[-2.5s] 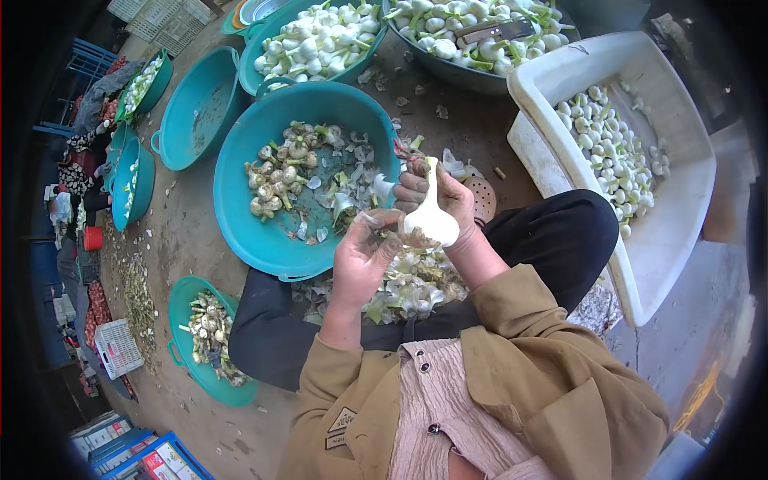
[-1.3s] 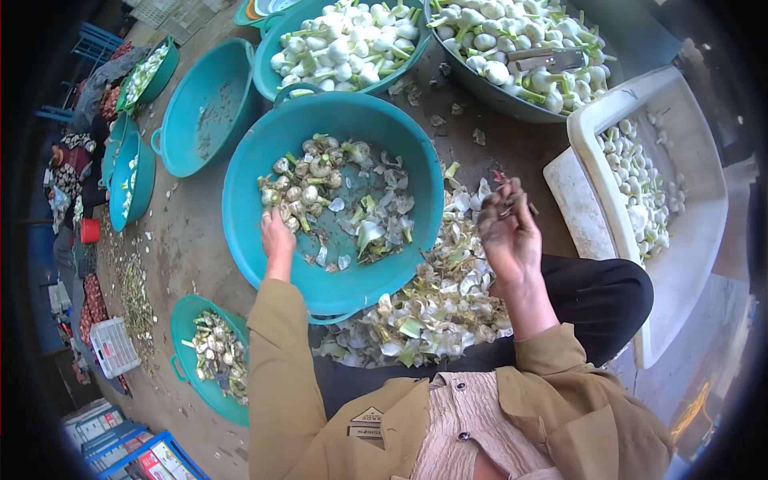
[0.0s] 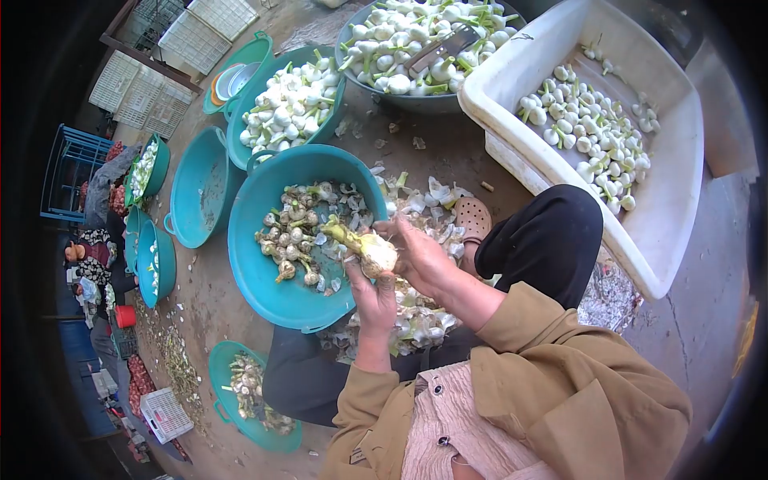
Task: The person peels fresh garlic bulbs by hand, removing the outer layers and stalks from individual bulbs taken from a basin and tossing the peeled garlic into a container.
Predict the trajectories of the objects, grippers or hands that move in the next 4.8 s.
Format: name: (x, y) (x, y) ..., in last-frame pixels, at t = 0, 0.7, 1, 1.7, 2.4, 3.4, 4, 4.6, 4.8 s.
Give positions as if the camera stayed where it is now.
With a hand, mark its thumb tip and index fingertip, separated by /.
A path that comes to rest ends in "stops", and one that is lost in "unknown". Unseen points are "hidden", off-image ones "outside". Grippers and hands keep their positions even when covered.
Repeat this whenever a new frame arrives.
garlic bulb with green stalk: (376, 253) (366, 289) (371, 276) (374, 281) (371, 267) (353, 259) (367, 246) (360, 258) (349, 271)
small red-handled knife: hidden (350, 258) (366, 230) hidden hidden (367, 221) (363, 225) (358, 230) (357, 231)
left hand: (388, 274)/(360, 238) (342, 276)/(339, 274) (338, 275)/(348, 267) (372, 296)/(357, 273) (361, 303)/(350, 296) (351, 281)/(351, 282) (347, 288)/(344, 293) (354, 306)/(344, 298) (349, 287)/(337, 276)
right hand: (403, 214)/(384, 220) (373, 298)/(363, 269) (380, 256)/(359, 245) (371, 248)/(360, 252) (369, 246)/(370, 238) (358, 266)/(360, 247) (375, 227)/(384, 228) (359, 233)/(371, 234) (346, 255)/(360, 246)

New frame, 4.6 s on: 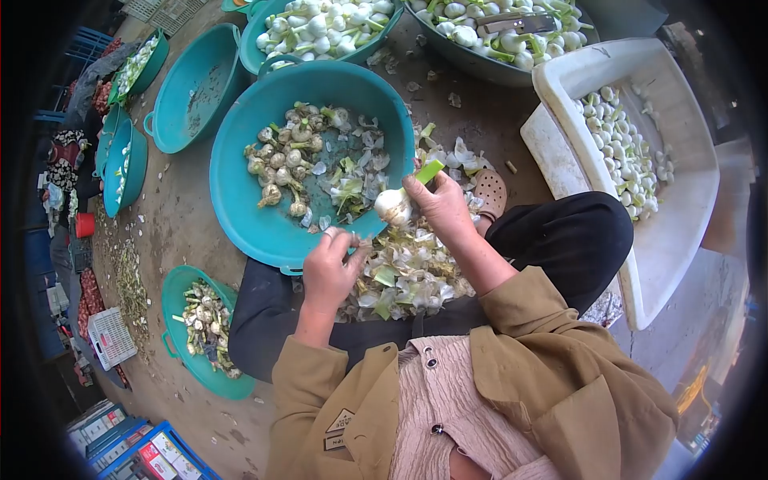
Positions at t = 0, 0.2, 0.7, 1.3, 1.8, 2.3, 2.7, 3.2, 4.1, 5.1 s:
garlic bulb with green stalk: (394, 205) (381, 217) (602, 117) hidden hidden hidden hidden hidden hidden hidden
garlic bulb with thin stalk: (298, 208) (298, 208) (298, 208) (379, 186) (448, 203) (421, 206) (407, 220) (391, 219) (387, 239) (442, 246)
small red-handled knife: (405, 171) (402, 172) (538, 100) (423, 155) hidden hidden hidden hidden hidden (391, 218)
left hand: (365, 259)/(357, 246) (378, 237)/(370, 222) (305, 232)/(293, 228) (372, 183)/(379, 185) (460, 215)/(441, 185) (401, 220)/(399, 199) (390, 229)/(383, 221) (370, 220)/(377, 217) (356, 237)/(356, 229) (323, 237)/(321, 239)
right hand: (405, 176)/(410, 180) (383, 198)/(396, 190) (584, 140)/(552, 97) (415, 155)/(409, 151) (470, 163)/(460, 162) (432, 185)/(415, 200) (403, 222)/(405, 210) (404, 209)/(390, 186) (385, 255)/(384, 225) (417, 190)/(411, 217)

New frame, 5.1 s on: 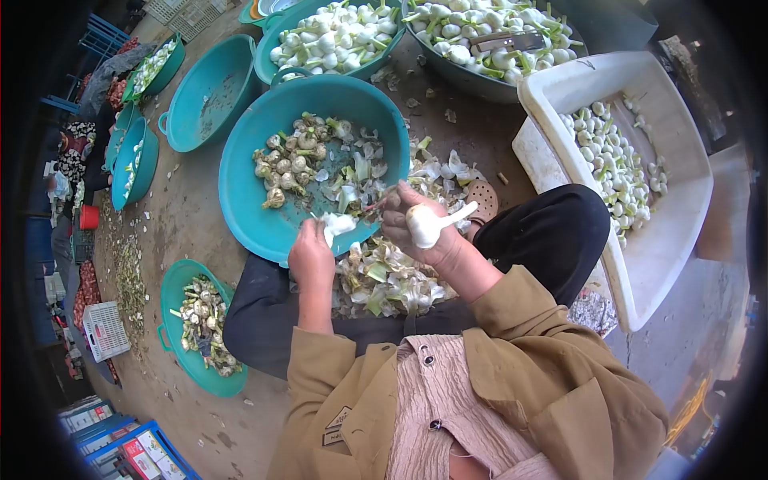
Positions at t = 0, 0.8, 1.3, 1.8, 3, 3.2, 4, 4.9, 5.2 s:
garlic bulb with thin stalk: (425, 226) (392, 261) (370, 236) (411, 201) hidden hidden hidden hidden hidden
large garlic bulb with green stalk: (275, 198) (275, 198) (275, 198) (275, 198) (384, 216) (389, 214) (345, 204) (384, 209) (381, 212)
small red-handled knife: (380, 202) (383, 222) (381, 204) (378, 184) (403, 162) (399, 167) (377, 189) (407, 165) (406, 166)
left hand: (321, 225)/(319, 227) (380, 273)/(369, 273) (377, 266)/(373, 269) (328, 245)/(326, 241) (363, 165)/(373, 170) (361, 173)/(370, 173) (333, 191)/(345, 190) (377, 216)/(373, 200) (381, 232)/(376, 221)
right hand: (404, 178)/(398, 200) (372, 231)/(386, 233) (375, 211)/(363, 219) (416, 169)/(397, 178) (391, 177)/(384, 171) (427, 163)/(417, 163) (385, 225)/(373, 204) (393, 194)/(400, 180) (396, 191)/(402, 177)

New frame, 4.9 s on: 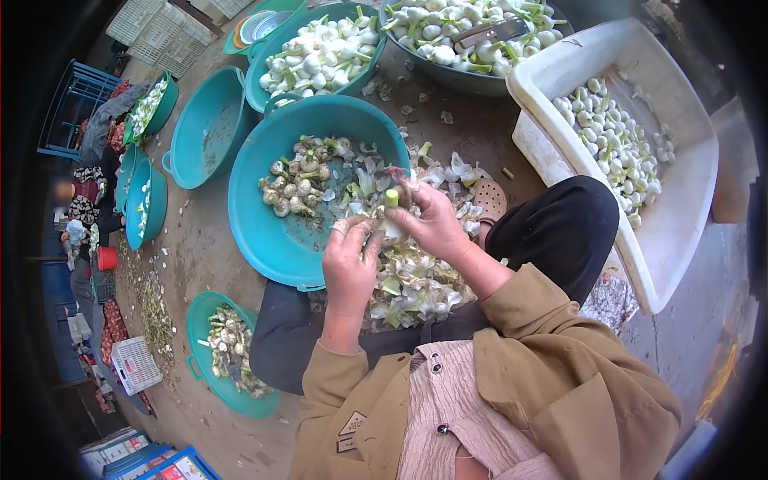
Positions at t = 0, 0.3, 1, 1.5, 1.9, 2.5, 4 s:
large garlic bulb with green stalk: (390, 223) (391, 225) (382, 225) (376, 229) (383, 220) hidden hidden
small red-handled knife: (400, 184) (400, 183) hidden hidden hidden (419, 139) hidden
left hand: (377, 237)/(371, 223) (384, 251)/(378, 242) (373, 259)/(363, 253) (369, 248)/(364, 239) (356, 266)/(358, 258) (289, 218)/(290, 205) (347, 274)/(336, 240)
right hand: (390, 214)/(395, 199) (394, 209)/(398, 195) (392, 196)/(394, 195) (378, 213)/(389, 211) (400, 191)/(397, 204) (448, 138)/(430, 129) (388, 215)/(369, 227)

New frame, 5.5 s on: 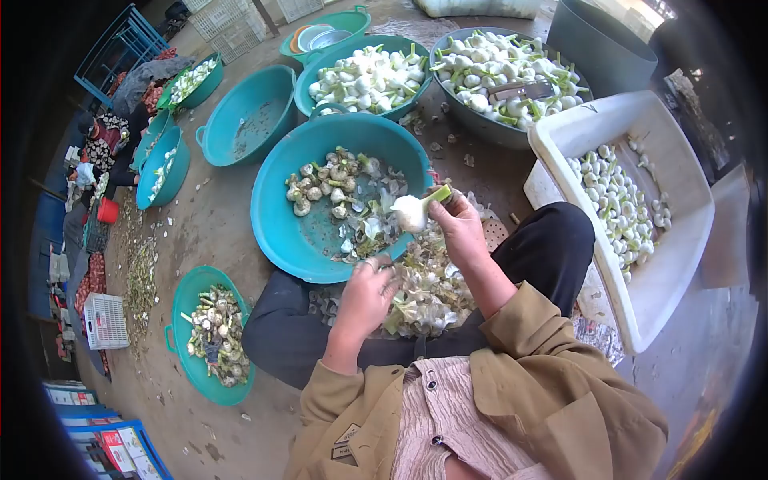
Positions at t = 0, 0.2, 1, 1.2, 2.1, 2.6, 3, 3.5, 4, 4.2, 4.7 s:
garlic bulb with green stalk: (410, 214) (399, 229) (416, 227) (415, 241) (596, 121) hidden hidden hidden hidden hidden hidden
garlic bulb with green stalk: (340, 211) (340, 211) (340, 211) (340, 211) (340, 211) (413, 207) (445, 209) (455, 215) (472, 198) (480, 190) (456, 199)
small red-handled knife: (436, 180) (421, 194) (428, 199) (437, 192) (472, 162) (458, 184) (469, 177) hidden hidden hidden hidden
left hand: (397, 283)/(396, 270) (389, 247)/(385, 231) (395, 244)/(394, 236) (405, 249)/(404, 240) (339, 210)/(331, 207) (411, 201)/(416, 199) (450, 204)/(447, 192) (410, 201)/(409, 185) (479, 232)/(483, 229) (463, 259)/(468, 252) (455, 271)/(453, 258)
right hand: (431, 202)/(429, 192) (415, 220)/(413, 207) (428, 202)/(429, 206) (417, 219)/(426, 219) (490, 170)/(478, 162) (449, 184)/(446, 180) (463, 186)/(458, 182) (450, 205)/(439, 213) (464, 214)/(464, 194) (502, 186)/(480, 181) (470, 193)/(460, 188)

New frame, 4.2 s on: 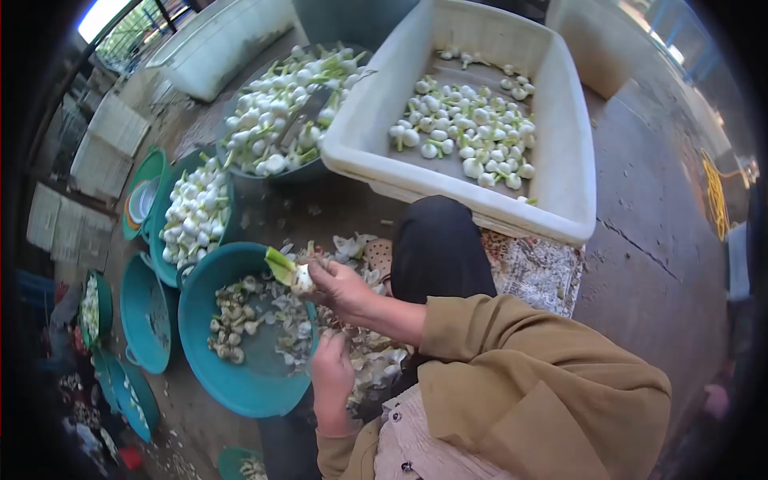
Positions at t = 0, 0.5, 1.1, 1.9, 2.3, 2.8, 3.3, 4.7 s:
garlic bulb with green stalk: (301, 280) (292, 303) (305, 356) (306, 308) hidden hidden hidden hidden
small garlic bulb with pale stalk: (251, 326) (251, 326) (251, 326) (251, 326) (251, 326) (270, 327) (288, 335) (294, 347)
small red-handled knife: hidden hidden hidden hidden (283, 281) (291, 312) (282, 302) (288, 325)
left hand: (338, 344)/(338, 334) (335, 364)/(325, 356) (293, 363)/(292, 362) (290, 353)/(285, 351) (253, 334)/(245, 337) (273, 324)/(258, 322) (292, 338)/(289, 323) (289, 367)/(287, 366)
right hand: (309, 267)/(296, 271) (293, 294)/(290, 289) (286, 339)/(292, 341) (310, 272)/(304, 292) (292, 273)/(285, 275) (291, 313)/(287, 308) (281, 318)/(276, 315) (292, 352)/(285, 337)

